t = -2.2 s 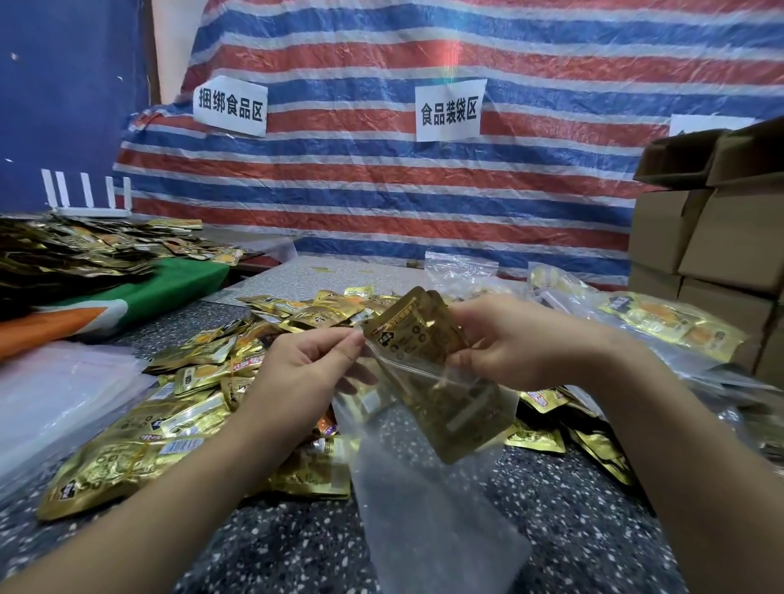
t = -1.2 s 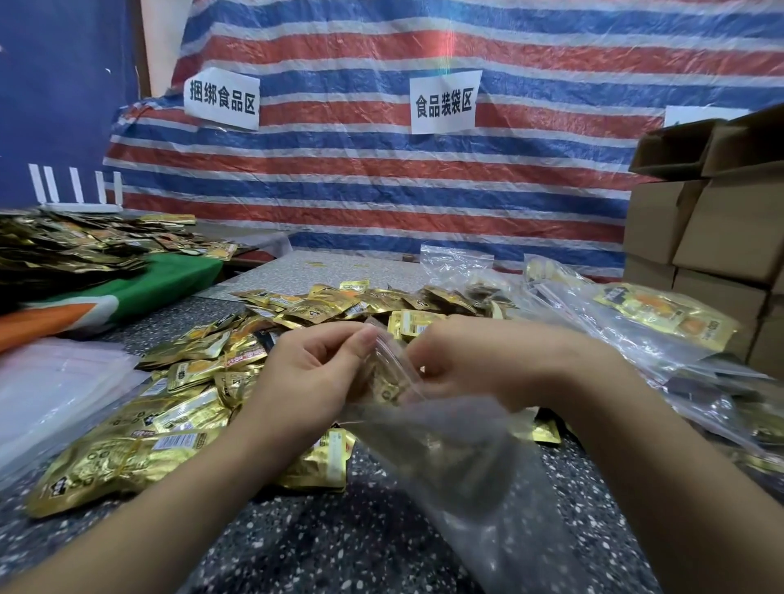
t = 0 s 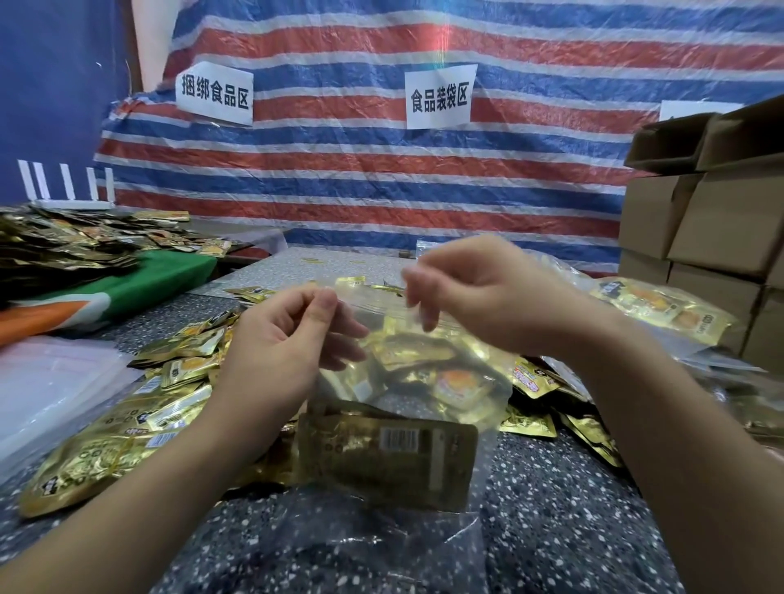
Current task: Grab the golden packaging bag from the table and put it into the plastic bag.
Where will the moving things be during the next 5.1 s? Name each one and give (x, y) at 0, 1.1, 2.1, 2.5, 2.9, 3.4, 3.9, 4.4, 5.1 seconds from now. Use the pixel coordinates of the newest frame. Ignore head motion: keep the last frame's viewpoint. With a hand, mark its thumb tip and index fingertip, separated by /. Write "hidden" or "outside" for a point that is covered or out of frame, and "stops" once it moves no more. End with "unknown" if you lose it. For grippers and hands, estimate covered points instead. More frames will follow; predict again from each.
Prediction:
clear plastic zip bag: (398, 429) (365, 430) (366, 430) (371, 430) (356, 430) (354, 435) (359, 449) (339, 443) (396, 401)
bundle of gold snack packets: (387, 461) (362, 481) (364, 488) (363, 488) (356, 495) (355, 499) (353, 506) (321, 534) (377, 480)
gold snack packets with orange picture: (453, 387) hidden (473, 271) (456, 229) (421, 294) (407, 330) (398, 396) (352, 449) (377, 502)
left hand: (332, 287)/(358, 314) (340, 303)/(357, 320) (339, 305)/(350, 319) (340, 305)/(350, 314) (338, 302)/(349, 317) (333, 299)/(351, 316) (347, 305)/(368, 316) (326, 283)/(354, 297) (358, 223)/(382, 258)
right hand: (400, 274)/(415, 316) (403, 369)/(401, 350) (472, 263)/(464, 258) (463, 239)/(447, 210) (431, 297)/(412, 271) (410, 337)/(387, 316) (407, 374)/(411, 381) (370, 303)/(412, 378) (424, 273)/(447, 280)

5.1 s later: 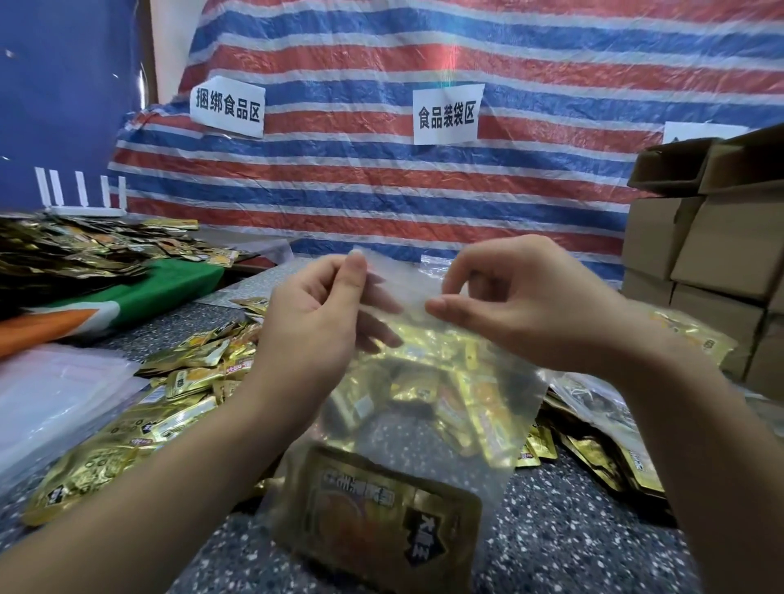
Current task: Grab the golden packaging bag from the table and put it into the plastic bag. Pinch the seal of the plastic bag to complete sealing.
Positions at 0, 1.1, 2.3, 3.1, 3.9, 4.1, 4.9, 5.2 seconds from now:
clear plastic zip bag: (398, 423) (487, 392) (485, 392) (491, 396) (477, 367) (482, 377) (474, 369) (471, 370)
bundle of gold snack packets: (377, 502) (476, 447) (473, 446) (477, 444) (457, 425) (450, 444) (445, 433) (444, 435)
gold snack packets with orange picture: (377, 524) (472, 472) (470, 473) (477, 472) (451, 448) (444, 469) (440, 460) (439, 462)
left hand: (365, 246)/(387, 280) (456, 243)/(468, 267) (465, 255)/(470, 273) (469, 253)/(473, 274) (468, 208)/(474, 237) (468, 201)/(475, 231) (463, 207)/(469, 236) (457, 203)/(462, 237)
right hand: (428, 297)/(450, 303) (466, 258)/(482, 281) (468, 261)/(482, 282) (470, 263)/(491, 286) (493, 238)/(508, 266) (494, 236)/(513, 267) (481, 237)/(501, 270) (482, 236)/(501, 268)

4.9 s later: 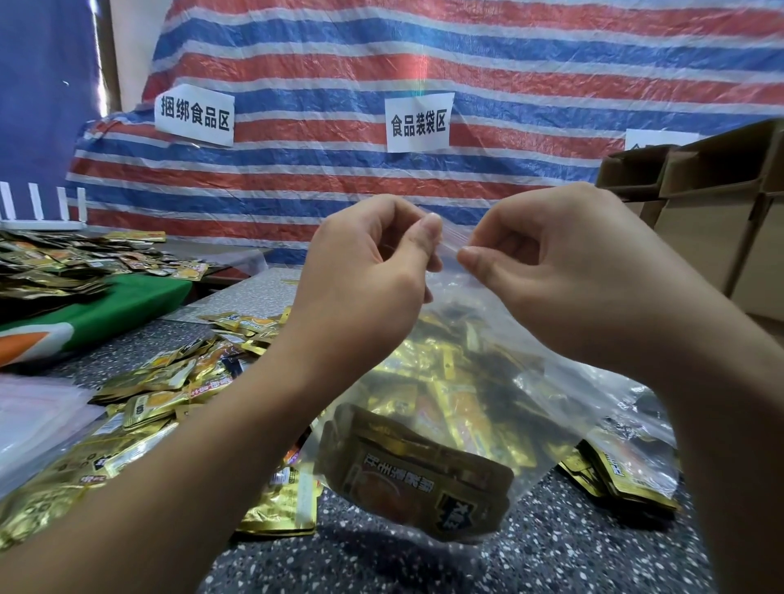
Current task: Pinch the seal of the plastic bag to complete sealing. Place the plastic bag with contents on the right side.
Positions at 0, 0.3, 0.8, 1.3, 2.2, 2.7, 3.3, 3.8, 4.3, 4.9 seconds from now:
clear plastic zip bag: (447, 386) (444, 387) (408, 350) (385, 340) (412, 399) (433, 399) (570, 274) (594, 316) (608, 318) (608, 318)
bundle of gold snack packets: (419, 456) (418, 458) (382, 424) (369, 408) (386, 446) (387, 449) hidden hidden hidden hidden
gold snack packets with orange picture: (414, 485) (413, 488) (376, 449) (363, 434) (377, 470) (377, 472) hidden hidden hidden hidden
left hand: (431, 218)/(438, 247) (424, 213)/(430, 248) (361, 192)/(373, 226) (319, 183)/(334, 213) (426, 230)/(429, 263) (440, 244)/(445, 258) (416, 225)/(418, 216) (429, 246)/(432, 253) (426, 274)/(389, 351) (252, 350)/(234, 404)
right hand: (449, 248)/(471, 282) (451, 247)/(471, 280) (467, 259)/(481, 289) (483, 265)/(491, 294) (389, 387)/(424, 349) (407, 402)/(422, 392) (562, 285)/(550, 288) (560, 299)/(531, 311) (472, 285)/(489, 311) (438, 387)/(456, 453)

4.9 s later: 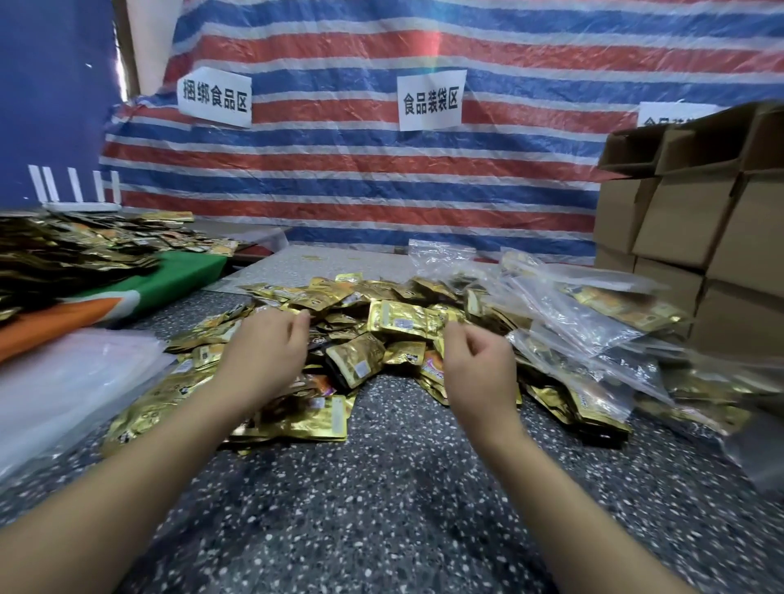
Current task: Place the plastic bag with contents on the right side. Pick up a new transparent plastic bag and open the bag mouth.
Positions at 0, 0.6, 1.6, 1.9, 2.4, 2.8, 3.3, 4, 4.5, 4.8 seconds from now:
clear zip bag with red seal line: hidden hidden (21, 407) (291, 281) (417, 367) (417, 366) (445, 369) (435, 390) (435, 390) (432, 368)
left hand: (296, 307)/(284, 347) (135, 370)/(115, 368) (119, 326)/(123, 334) (309, 282)/(322, 262) (443, 410)/(467, 376) (448, 401)/(461, 374) (437, 370)/(417, 389) (436, 403)/(396, 409) (427, 374)/(435, 399) (392, 340)/(389, 353)
right hand: (439, 332)/(449, 374) (393, 373)/(411, 416) (381, 378)/(407, 423) (416, 349)/(399, 383) (451, 358)/(424, 377) (446, 369)/(436, 379) (422, 360)/(418, 364) (412, 384)/(412, 392) (421, 365)/(428, 380) (478, 351)/(490, 365)

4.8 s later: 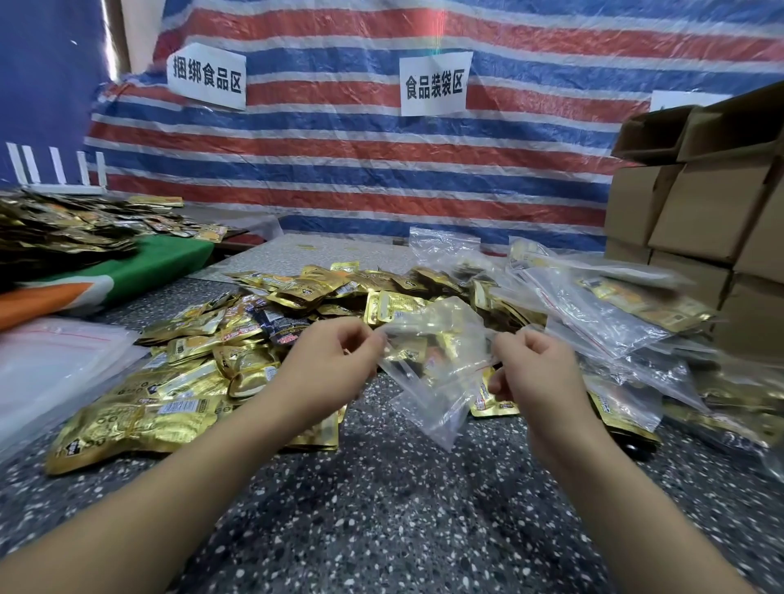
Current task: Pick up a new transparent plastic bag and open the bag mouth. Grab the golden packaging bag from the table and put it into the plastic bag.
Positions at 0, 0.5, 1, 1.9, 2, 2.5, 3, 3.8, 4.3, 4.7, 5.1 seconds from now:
clear zip bag with red seal line: (437, 367) (466, 395) (421, 412) (423, 441) (423, 444) (427, 447) (428, 444) (454, 450) (451, 449) (453, 457) (442, 434)
gold snack packets with pink lettering: (478, 375) (478, 375) (478, 375) (465, 358) (468, 327) (453, 299) (442, 353) (469, 384) (462, 395) (457, 400) (421, 446)
left hand: (392, 335)/(388, 349) (459, 415)/(433, 408) (379, 307)/(344, 373) (397, 347)/(358, 391) (397, 348)/(356, 389) (389, 337)/(351, 382) (389, 330)/(388, 355) (390, 340)/(409, 344) (395, 338)/(418, 337) (404, 330)/(417, 351) (395, 314)/(416, 346)
right hand: (491, 349)/(506, 365) (482, 349)/(480, 362) (532, 332)/(517, 346) (453, 375)/(470, 356) (467, 348)/(477, 332) (463, 309)/(452, 274) (454, 364)/(428, 327) (467, 385)/(445, 359) (467, 397)/(454, 382) (445, 393)/(438, 369) (434, 356)/(442, 378)

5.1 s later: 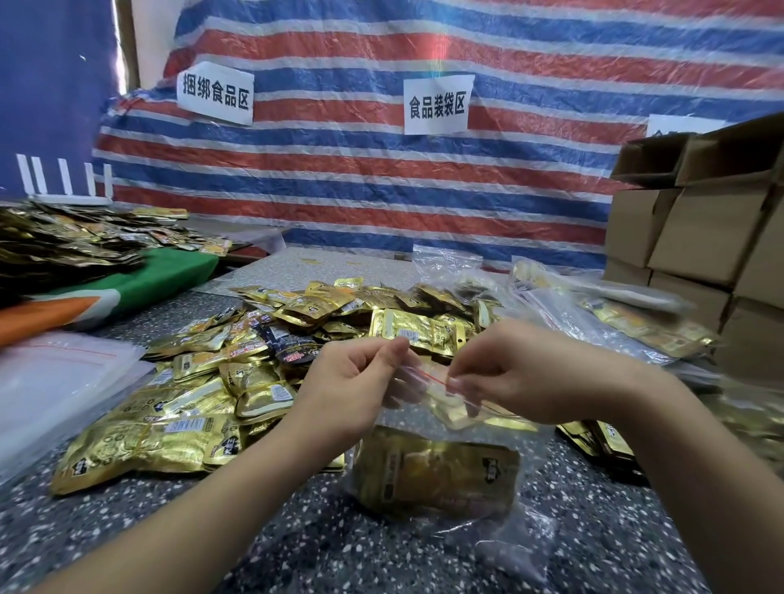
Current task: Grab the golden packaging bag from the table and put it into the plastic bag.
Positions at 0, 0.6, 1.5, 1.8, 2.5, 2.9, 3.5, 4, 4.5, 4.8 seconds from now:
clear zip bag with red seal line: (451, 459) (444, 444) (443, 416) (434, 417) (440, 418) (445, 421) (444, 420) (443, 424) stops
gold snack packets with pink lettering: (435, 475) (438, 469) (437, 457) (433, 453) (436, 459) (442, 464) (442, 465) (440, 465) stops
banded gold packets with barcode: (418, 331) (418, 331) (418, 331) (406, 322) (419, 270) (502, 220) (469, 293) (456, 336) (449, 343) (463, 365)
left hand: (406, 338)/(425, 369) (407, 361)/(418, 380) (395, 340)/(412, 366) (391, 339)/(405, 365) (395, 344)/(410, 366) (402, 345)/(415, 372) (397, 340)/(411, 364) (390, 334)/(412, 359) (388, 335)/(415, 353) (394, 335)/(424, 353)
right hand: (443, 380)/(450, 401) (464, 366)/(466, 379) (437, 304)/(435, 305) (411, 325)/(411, 308) (429, 258)/(435, 252) (527, 217)/(504, 216) (486, 295)/(471, 265) (448, 328)/(440, 305) (459, 350)/(435, 320) (460, 368)/(440, 343)

